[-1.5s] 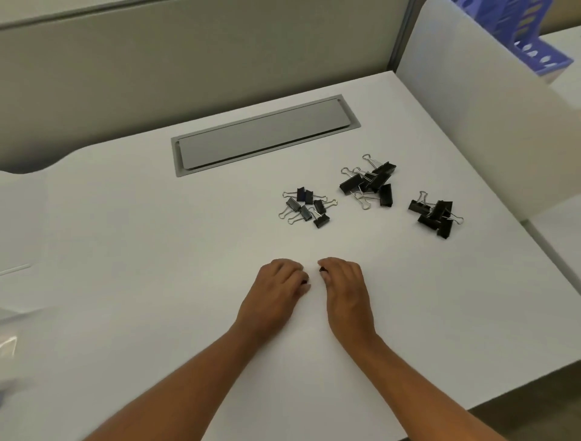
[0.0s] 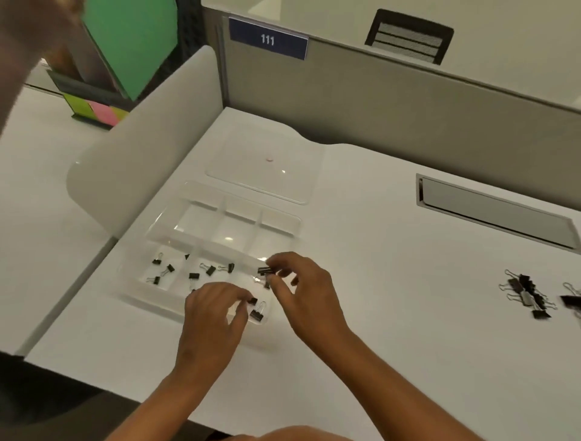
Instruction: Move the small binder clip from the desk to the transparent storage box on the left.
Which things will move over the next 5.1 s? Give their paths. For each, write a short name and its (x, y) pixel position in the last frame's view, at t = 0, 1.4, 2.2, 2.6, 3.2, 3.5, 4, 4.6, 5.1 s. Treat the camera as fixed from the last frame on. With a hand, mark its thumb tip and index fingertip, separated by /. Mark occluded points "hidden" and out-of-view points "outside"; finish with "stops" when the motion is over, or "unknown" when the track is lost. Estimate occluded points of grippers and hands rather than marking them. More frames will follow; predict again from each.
small black binder clip: (265, 270) hidden hidden hidden hidden (259, 286) stops
small black binder clip: (515, 285) (515, 285) (515, 285) (503, 302) (465, 364) (444, 344) (235, 261) (192, 219) (182, 229)
small black binder clip: (540, 315) (540, 315) (540, 315) (554, 318) (530, 356) (444, 353) (314, 308) (231, 233) (194, 221)
left hand: (243, 305)/(250, 300) (496, 393)/(522, 393) (518, 301)/(521, 283) (513, 306)/(510, 304) (472, 349)/(477, 361) (457, 338)/(450, 339) (251, 262)/(240, 256) (194, 233)/(190, 228) (189, 239)/(178, 223)
right hand: (271, 275)/(265, 265) (536, 414)/(525, 398) (538, 321)/(549, 306) (551, 321)/(559, 312) (551, 346)/(539, 365) (461, 342)/(453, 345) (303, 312)/(303, 302) (222, 235)/(216, 221) (201, 202)/(199, 199)

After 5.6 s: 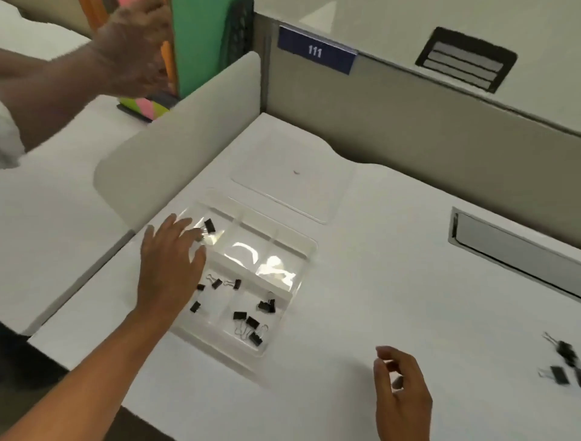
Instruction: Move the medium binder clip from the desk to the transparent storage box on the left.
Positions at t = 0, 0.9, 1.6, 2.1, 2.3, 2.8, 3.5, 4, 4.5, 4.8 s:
small black binder clip: (559, 375) (559, 375) (534, 391) (489, 422) (467, 413) (306, 321) (209, 235) stops
small black binder clip: hidden hidden outside outside (475, 409) (328, 360) (249, 313) (213, 218) (221, 217) (221, 217)
left hand: (199, 248)/(199, 234) (554, 399)/(567, 378) (555, 404)/(556, 395) (514, 423)/(522, 429) (484, 412)/(493, 415) (315, 327)/(313, 318) (192, 223)/(193, 213) (192, 279)/(198, 269) (267, 312)/(277, 303) (414, 370)/(426, 363)
right hand: (374, 363)/(375, 348) (580, 398)/outside outside outside (511, 417)/(493, 404) (343, 368)/(336, 360) (238, 316)/(244, 316) (202, 206)/(209, 209) (326, 316)/(321, 306) (457, 385)/(460, 372)

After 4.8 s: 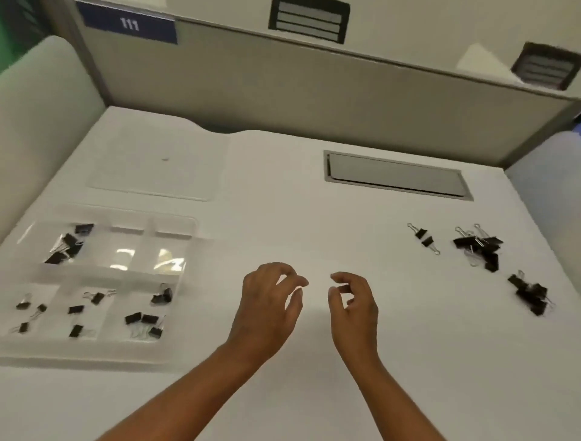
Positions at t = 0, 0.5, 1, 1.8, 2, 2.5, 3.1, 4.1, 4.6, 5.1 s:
small black binder clip: (421, 234) (421, 234) (409, 245) (385, 269) (364, 278) (247, 285) (58, 240) (52, 246) stops
small black binder clip: (428, 241) (428, 241) (423, 243) (418, 250) (381, 267) (268, 279) (144, 298) (40, 262) stops
left hand: (296, 293)/(303, 283) (410, 285)/(416, 266) (408, 240)/(422, 227) (389, 266)/(391, 264) (374, 276)/(367, 269) (245, 286)/(248, 278) (59, 236)/(50, 236) (73, 303)/(80, 290) (304, 275)/(307, 253) (468, 315)/(476, 293)
right hand: (334, 290)/(331, 278) (426, 280)/(429, 266) (421, 245)/(427, 240) (427, 248)/(420, 247) (391, 263)/(384, 263) (277, 272)/(265, 271) (145, 295)/(133, 294) (91, 252)/(69, 247) (333, 273)/(329, 254) (487, 319)/(493, 301)

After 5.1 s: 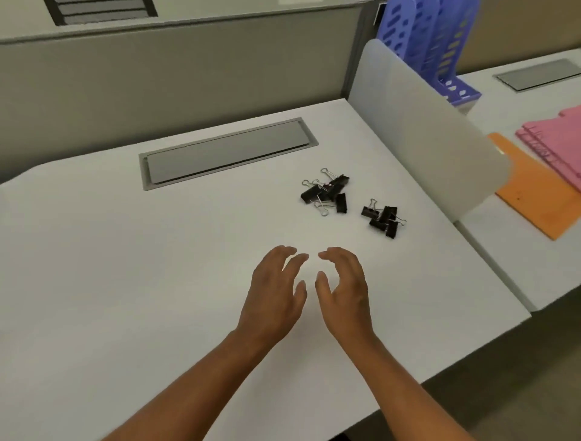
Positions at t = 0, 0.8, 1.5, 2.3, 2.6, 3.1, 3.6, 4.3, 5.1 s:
medium black binder clip: (379, 225) (362, 242) (345, 259) (195, 338) (12, 406) outside outside stops
medium black binder clip: (391, 229) (386, 235) (384, 259) (248, 329) (108, 405) outside outside outside outside
medium black binder clip: (370, 213) (365, 214) (324, 221) stops
left hand: (301, 282)/(303, 255) (369, 236)/(373, 222) (342, 258)/(342, 249) (171, 316)/(210, 331) outside/(10, 385) outside outside outside (330, 281)/(335, 256)
right hand: (322, 277)/(320, 257) (378, 236)/(386, 224) (386, 262)/(382, 247) (240, 295)/(228, 321) (81, 367)/(65, 416) outside outside (64, 362)/(41, 342) (352, 251)/(357, 229)

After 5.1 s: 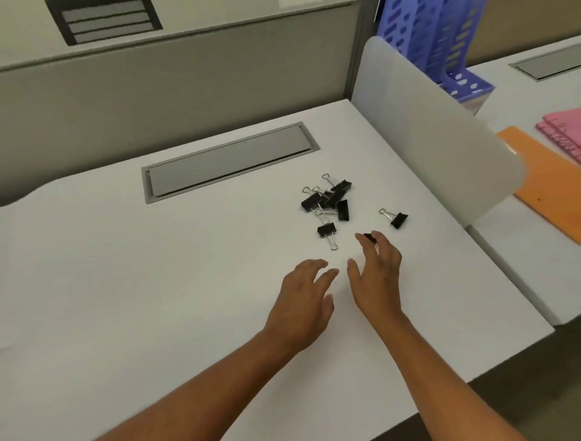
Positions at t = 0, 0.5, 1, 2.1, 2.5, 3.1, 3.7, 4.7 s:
medium black binder clip: (370, 238) (348, 257) (308, 280) (17, 407) outside outside outside hidden
medium black binder clip: (399, 220) (399, 220) hidden (77, 393) outside outside hidden hidden
left hand: (329, 295)/(335, 269) (346, 248)/(346, 241) (306, 261)/(320, 270) outside/(0, 396) outside outside outside (289, 270)/(285, 240)
right hand: (354, 262)/(358, 238) (348, 261)/(350, 245) (378, 228)/(384, 205) (82, 393)/(86, 366) outside outside outside (301, 254)/(297, 237)

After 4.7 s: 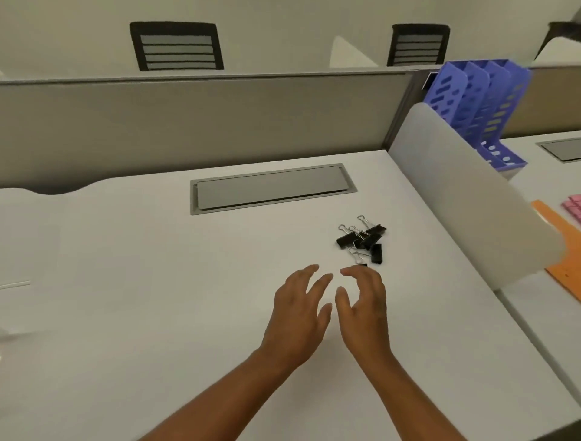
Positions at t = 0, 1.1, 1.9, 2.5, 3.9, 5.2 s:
medium black binder clip: (362, 266) (322, 291) (313, 314) (283, 330) outside hidden
large black binder clip: (377, 254) (377, 252) (365, 295) stops
left hand: (329, 304)/(329, 274) (325, 273)/(335, 277) (306, 299)/(333, 304) (282, 320)/(273, 330) outside (319, 343)/(325, 322)
right hand: (342, 290)/(341, 272) (364, 265)/(382, 240) (350, 306)/(367, 282) (291, 330)/(287, 320) outside (354, 327)/(353, 309)

